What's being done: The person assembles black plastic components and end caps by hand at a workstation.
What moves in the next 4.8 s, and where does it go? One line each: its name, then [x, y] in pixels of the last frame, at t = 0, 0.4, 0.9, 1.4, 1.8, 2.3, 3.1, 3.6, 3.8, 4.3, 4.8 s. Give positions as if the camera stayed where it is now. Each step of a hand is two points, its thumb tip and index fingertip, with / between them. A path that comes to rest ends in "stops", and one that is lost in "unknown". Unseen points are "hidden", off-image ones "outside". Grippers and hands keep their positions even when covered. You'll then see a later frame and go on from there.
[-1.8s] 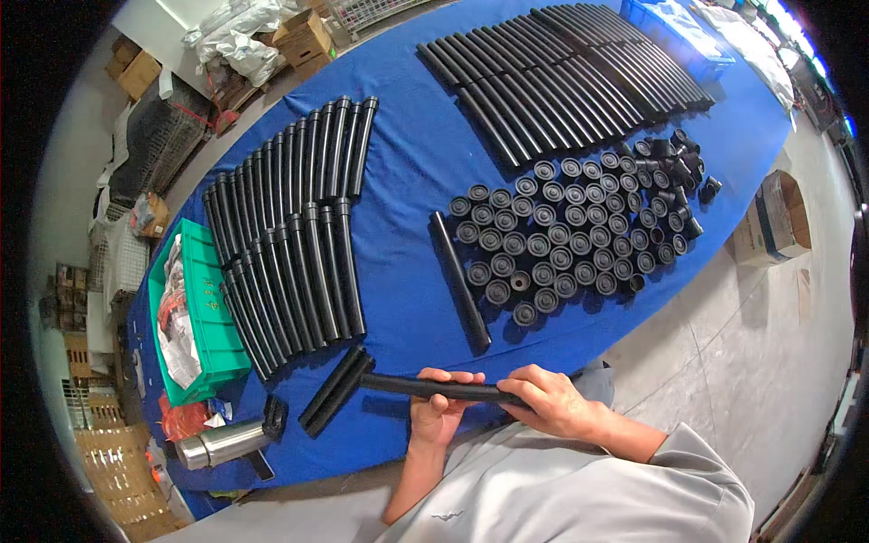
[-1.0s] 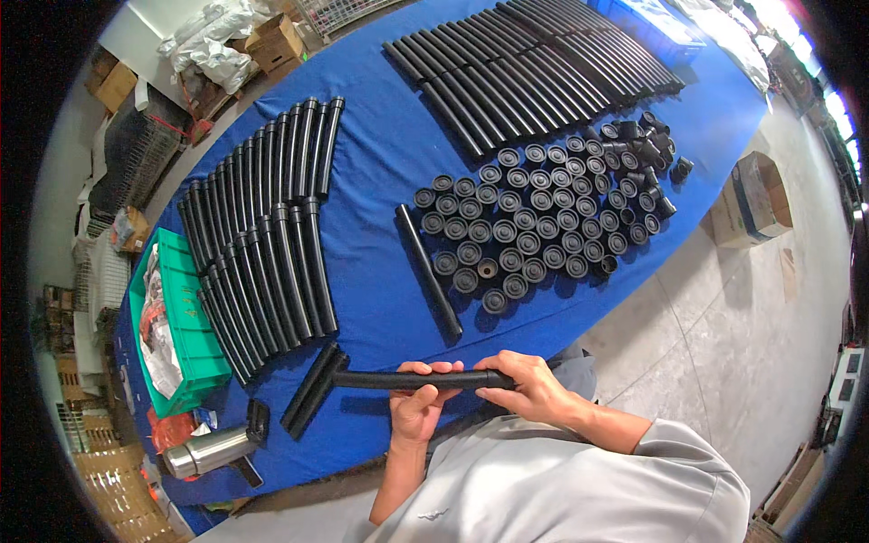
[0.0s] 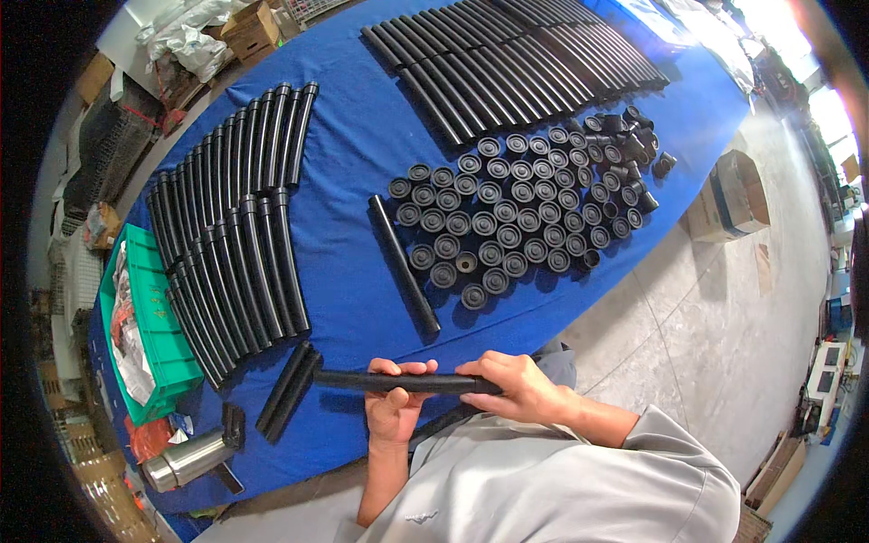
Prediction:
black plastic tube with end cap: [407, 383] [410, 383] [411, 380] [417, 379] [414, 377] [429, 373] [172, 193] [175, 204] [174, 205] [175, 200] hidden
left hand: [401, 392]/[393, 366] [402, 393]/[398, 369] [400, 386]/[396, 364] [400, 385]/[400, 364] [395, 384]/[397, 359] [423, 398]/[413, 378] [177, 214]/[167, 218] [182, 208]/[172, 215] [181, 208]/[172, 217] [181, 205]/[166, 208] [349, 248]/[337, 235]
right hand: [469, 400]/[462, 369] [472, 399]/[466, 371] [471, 399]/[470, 367] [479, 401]/[474, 368] [476, 397]/[469, 368] [490, 373]/[482, 351] [508, 356]/[480, 328] [516, 352]/[489, 330] [513, 351]/[488, 330] [510, 352]/[485, 333] [488, 358]/[485, 365]

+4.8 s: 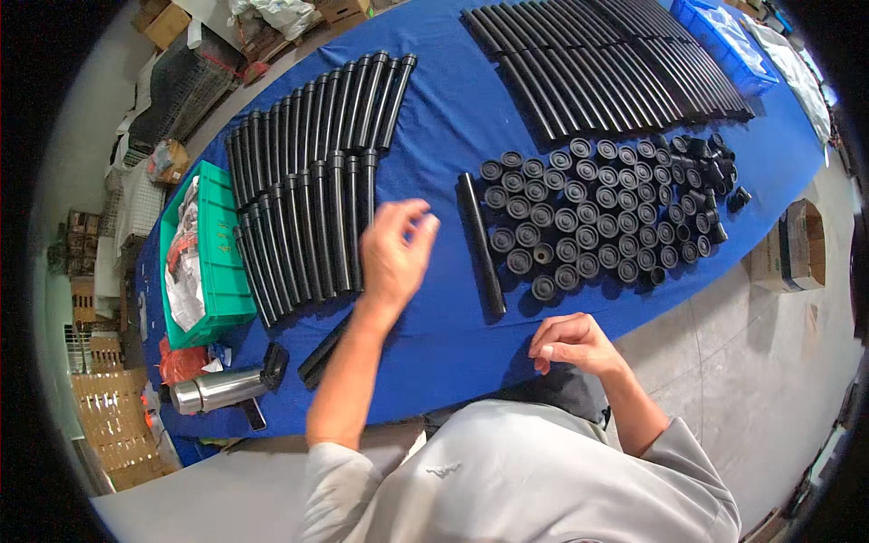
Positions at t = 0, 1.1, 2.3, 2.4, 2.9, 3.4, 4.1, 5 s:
black plastic tube: [481, 244] [451, 230] [460, 228] [460, 228] [460, 228] [445, 238] [422, 334] [436, 380]
round black end cap: [543, 288] [543, 288] [529, 286] [532, 285] [526, 291] [526, 291] [530, 298] [589, 302]
left hand: [433, 219]/[422, 203] [515, 278]/[504, 238] [513, 274]/[521, 242] [513, 274]/[521, 245] [500, 288]/[513, 240] [451, 255]/[434, 213] [427, 362]/[439, 321] [400, 374]/[425, 358]
right hand: [543, 349]/[538, 357] [540, 345]/[535, 340] [532, 301]/[543, 270] [533, 303]/[544, 273] [531, 310]/[546, 276] [517, 349]/[529, 343] [521, 316]/[542, 286] [519, 389]/[512, 345]

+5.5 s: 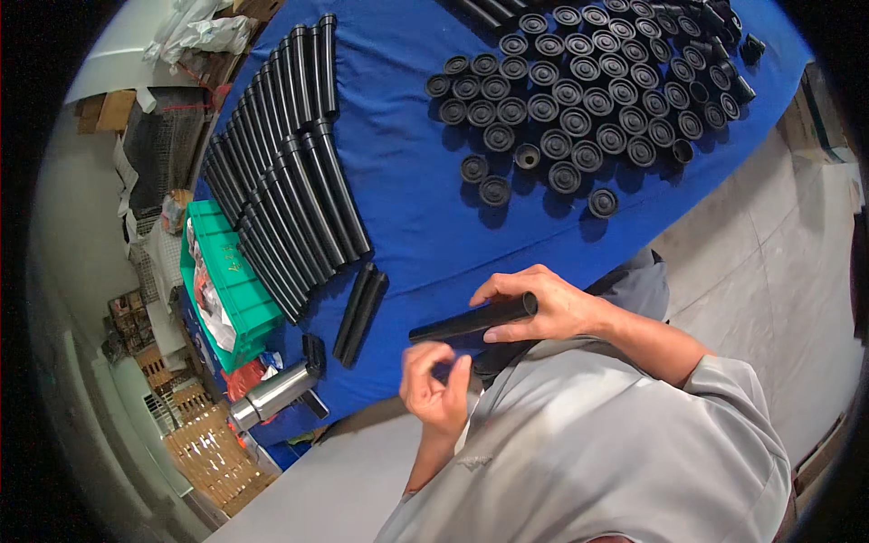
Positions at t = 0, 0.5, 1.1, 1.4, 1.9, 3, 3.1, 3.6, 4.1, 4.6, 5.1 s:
black plastic tube: [475, 319] [481, 324] [448, 327] [466, 317] [471, 321] [438, 337] [441, 339] [436, 312] [431, 295] [432, 296] [450, 292]
round black end cap: [603, 204] [603, 204] [603, 204] [603, 204] [603, 204] [599, 204] [603, 203] [529, 285] [528, 275] [528, 276] [555, 274]
left hand: [462, 358]/[446, 348] [461, 345]/[456, 319] [421, 338]/[427, 322] [460, 350]/[436, 341] [462, 342]/[448, 319] [423, 351]/[421, 318] [427, 352]/[425, 318] [450, 316]/[442, 290] [460, 294]/[447, 270] [469, 293]/[452, 270] [471, 299]/[468, 256]
right hand: [493, 339]/[478, 302] [498, 341]/[470, 310] [498, 335]/[473, 311] [494, 333]/[481, 308] [498, 330]/[470, 298] [589, 225]/[616, 187] [590, 221]/[615, 190] [529, 308]/[515, 270] [526, 293]/[516, 260] [528, 294]/[518, 260] [534, 297]/[532, 262]

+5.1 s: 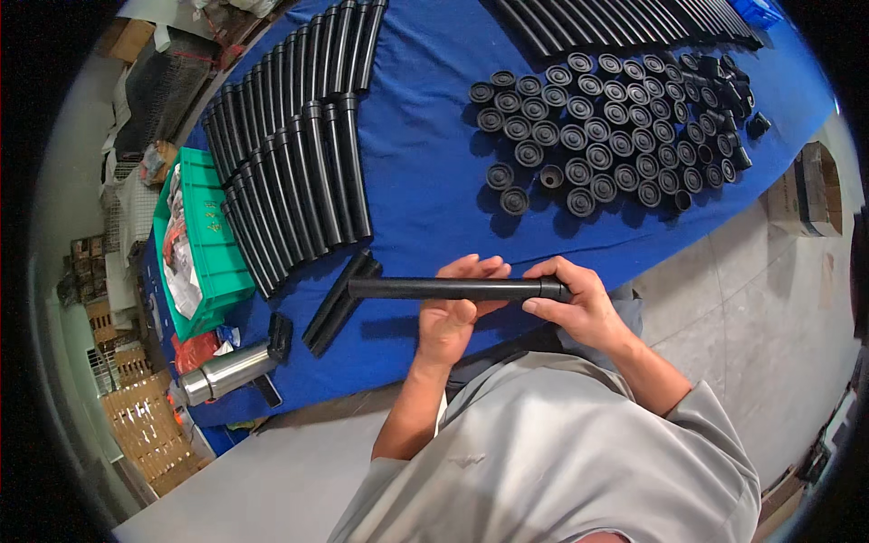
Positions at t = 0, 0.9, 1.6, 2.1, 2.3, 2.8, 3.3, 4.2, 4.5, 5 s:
left hand: [471, 300]/[471, 259] [444, 296]/[441, 272] [444, 299]/[442, 272] [444, 298]/[440, 269] [442, 302]/[436, 277] [441, 301]/[438, 272] [447, 304]/[439, 280] [458, 303]/[453, 276] [455, 301]/[452, 273] [464, 295]/[460, 269]

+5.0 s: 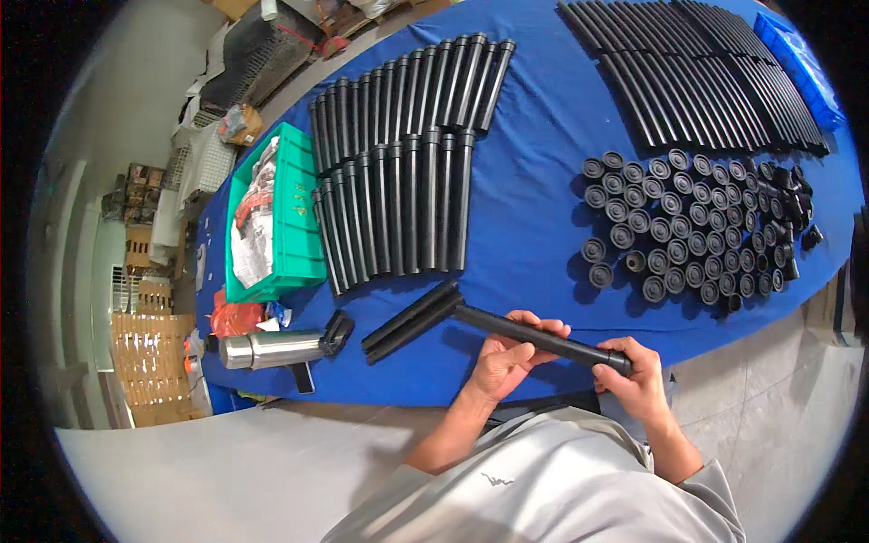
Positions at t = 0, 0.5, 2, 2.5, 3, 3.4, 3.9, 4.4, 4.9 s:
black plastic tube: [538, 337] [534, 342] [533, 338] [532, 338] [532, 337] [530, 336] [527, 336] [546, 365] [451, 189]
round black end cap: [619, 362] [614, 364] [606, 371] [608, 361] [606, 364] [603, 357] [606, 345] [620, 351] [478, 129]
left hand: [532, 345]/[533, 320] [524, 347]/[525, 326] [516, 341]/[521, 318] [521, 342]/[523, 319] [520, 340]/[523, 317] [519, 341]/[523, 317] [520, 346]/[523, 319] [495, 379]/[494, 354] [443, 235]/[427, 218]
right hand: [596, 368]/[601, 351] [588, 372]/[593, 353] [582, 373]/[595, 343] [583, 370]/[591, 349] [579, 371]/[591, 344] [585, 365]/[596, 341] [583, 355]/[589, 335] [596, 367]/[603, 345] [615, 355]/[616, 299]

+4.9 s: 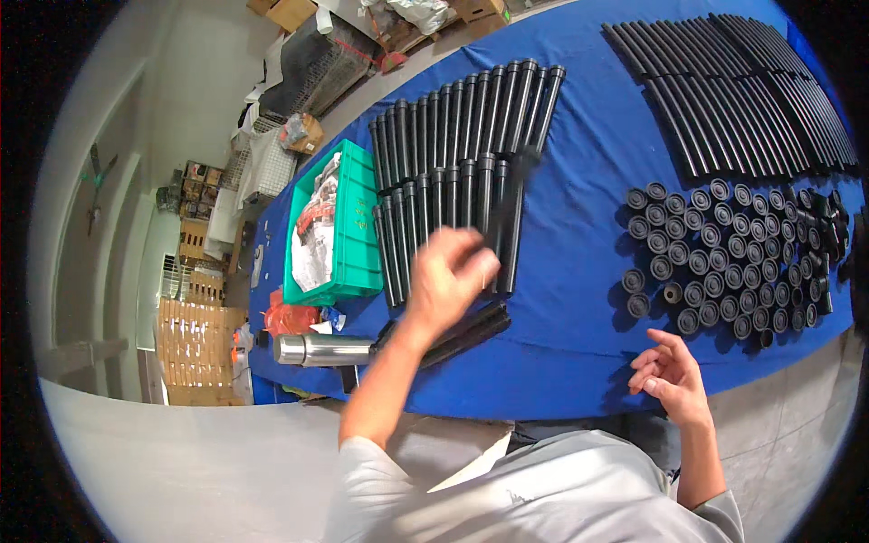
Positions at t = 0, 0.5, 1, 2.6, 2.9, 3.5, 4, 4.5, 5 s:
black plastic tube: [501, 217] [405, 131] [406, 134] hidden hidden hidden hidden hidden hidden
round black end cap: [527, 160] [407, 96] [405, 101] hidden hidden hidden hidden hidden hidden
round black end cap: [638, 305] [638, 305] [638, 305] [638, 305] [638, 305] [635, 305] [613, 343] stops
black plastic tube: [470, 341] [470, 341] [470, 341] [470, 341] [470, 341] [470, 341] [470, 341] [470, 341] [472, 368]
left hand: [492, 260]/[478, 243] [412, 134]/[397, 135] [412, 136]/[395, 134] outside [569, 534]/[591, 532] [632, 326]/[635, 292] [610, 352]/[622, 329] [507, 342]/[495, 317] [490, 365]/[479, 347]
right hand: [645, 383]/[651, 329] [660, 376]/[651, 341] [665, 375]/[655, 346] [655, 368]/[644, 353] [651, 370]/[640, 356] [645, 369]/[633, 358] [649, 366]/[637, 355] [657, 369]/[647, 364] [655, 370]/[646, 365]

